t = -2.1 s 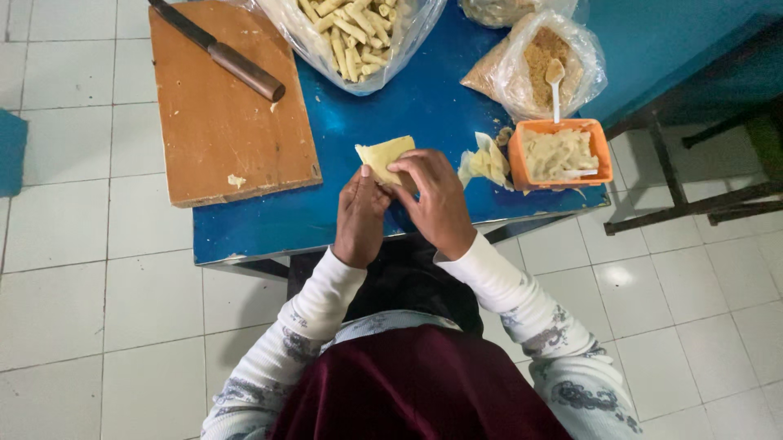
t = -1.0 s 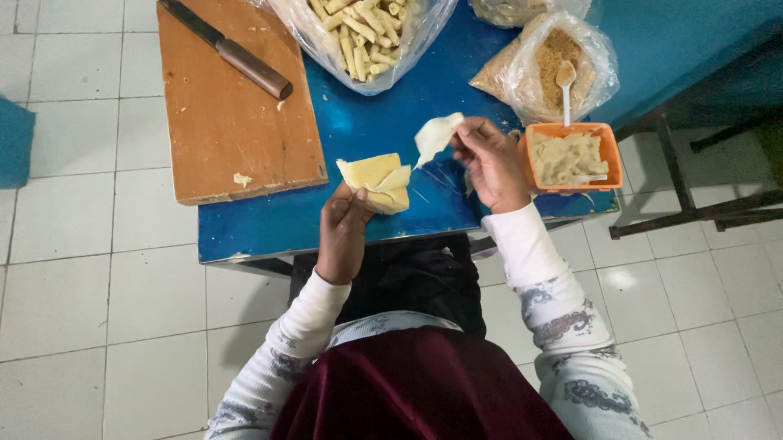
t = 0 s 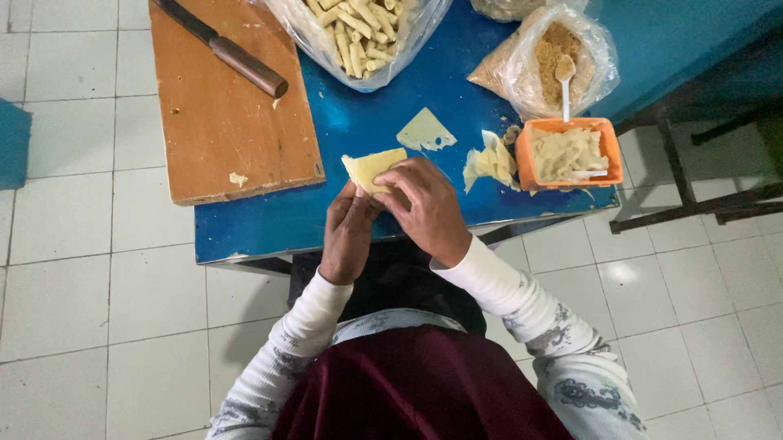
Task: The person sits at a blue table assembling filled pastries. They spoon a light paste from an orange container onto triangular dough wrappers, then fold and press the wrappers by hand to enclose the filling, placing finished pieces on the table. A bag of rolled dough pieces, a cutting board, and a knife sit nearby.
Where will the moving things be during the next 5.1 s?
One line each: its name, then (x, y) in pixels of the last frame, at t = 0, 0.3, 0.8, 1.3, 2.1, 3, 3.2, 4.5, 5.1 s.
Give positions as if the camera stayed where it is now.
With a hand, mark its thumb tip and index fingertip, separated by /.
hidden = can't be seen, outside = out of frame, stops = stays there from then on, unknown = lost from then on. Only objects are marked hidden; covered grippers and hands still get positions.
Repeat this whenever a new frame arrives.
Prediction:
stack of triangular dough wrappers: (373, 169) (382, 175) (390, 183) (386, 187) (370, 183) (368, 177) (371, 181) stops
thin triangular dough wrapper: hidden hidden hidden (402, 174) (420, 132) (427, 139) (427, 139) (427, 139) hidden
thin triangular dough wrapper: hidden hidden hidden hidden hidden hidden hidden (445, 117) (425, 141)
left hand: (360, 187)/(380, 169) (377, 188)/(390, 170) (389, 186)/(379, 185) (382, 187)/(373, 187) (359, 188)/(352, 164) (362, 185)/(367, 168) (356, 184)/(370, 168) (365, 186)/(360, 167) (344, 183)/(356, 162)
right hand: (379, 192)/(385, 180) (395, 184)/(400, 179) (407, 180)/(408, 186) (411, 180)/(412, 182) (427, 141)/(429, 136) (380, 204)/(389, 186) (382, 192)/(388, 185) (453, 132)/(453, 127) (423, 169)/(422, 156)

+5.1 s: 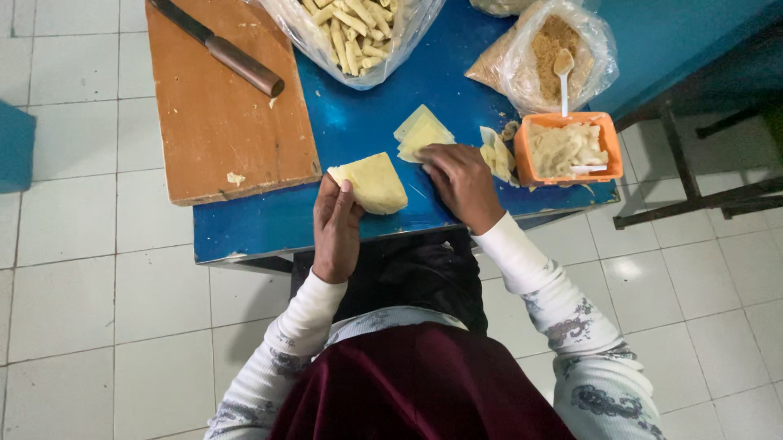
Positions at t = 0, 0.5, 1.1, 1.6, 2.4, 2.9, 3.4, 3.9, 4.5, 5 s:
stack of triangular dough wrappers: (372, 183) (369, 177) (374, 182) (376, 177) (363, 181) (374, 182) (379, 187) (382, 194) (387, 188) (381, 190)
pale torn dough wrapper: hidden hidden (395, 170) (415, 170) (444, 170) (482, 163) (493, 168) (493, 168) hidden hidden
yellow dough wrapper piece: hidden hidden hidden hidden hidden hidden hidden (424, 177) (461, 175) (496, 173)
left hand: (343, 182)/(355, 160) (357, 185)/(366, 168) (355, 184)/(367, 172) (371, 195)/(370, 185) (332, 191)/(338, 170) (346, 189)/(354, 169) (379, 202)/(371, 189) (368, 196)/(364, 191) (372, 193)/(370, 185) (376, 198)/(371, 189)
right hand: (422, 166)/(421, 153) (376, 191)/(383, 179) (414, 167)/(410, 171) (394, 187)/(397, 175) (472, 160)/(453, 154) (490, 183)/(486, 160) (396, 195)/(398, 189) (437, 170)/(432, 172) (462, 182)/(460, 170) (398, 193)/(399, 187)

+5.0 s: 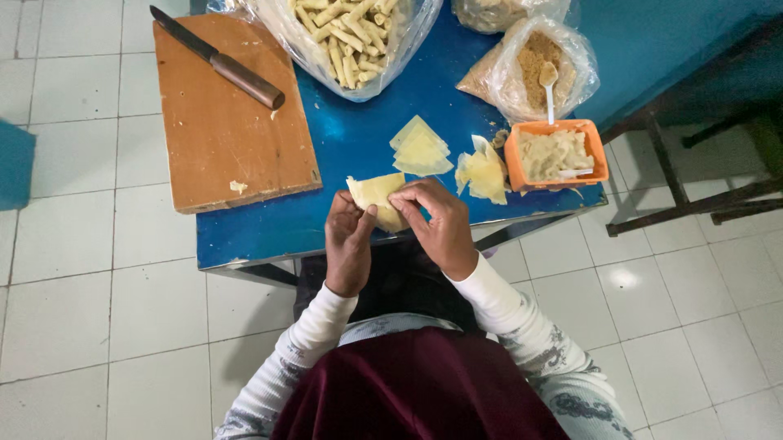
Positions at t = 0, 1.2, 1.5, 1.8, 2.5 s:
stack of triangular dough wrappers: (378, 198) (383, 196) (383, 202) (386, 208) (381, 214)
left hand: (374, 206)/(369, 198) (376, 214)/(374, 205) (377, 216)/(371, 214) (378, 214)/(372, 215) (384, 214)/(376, 205)

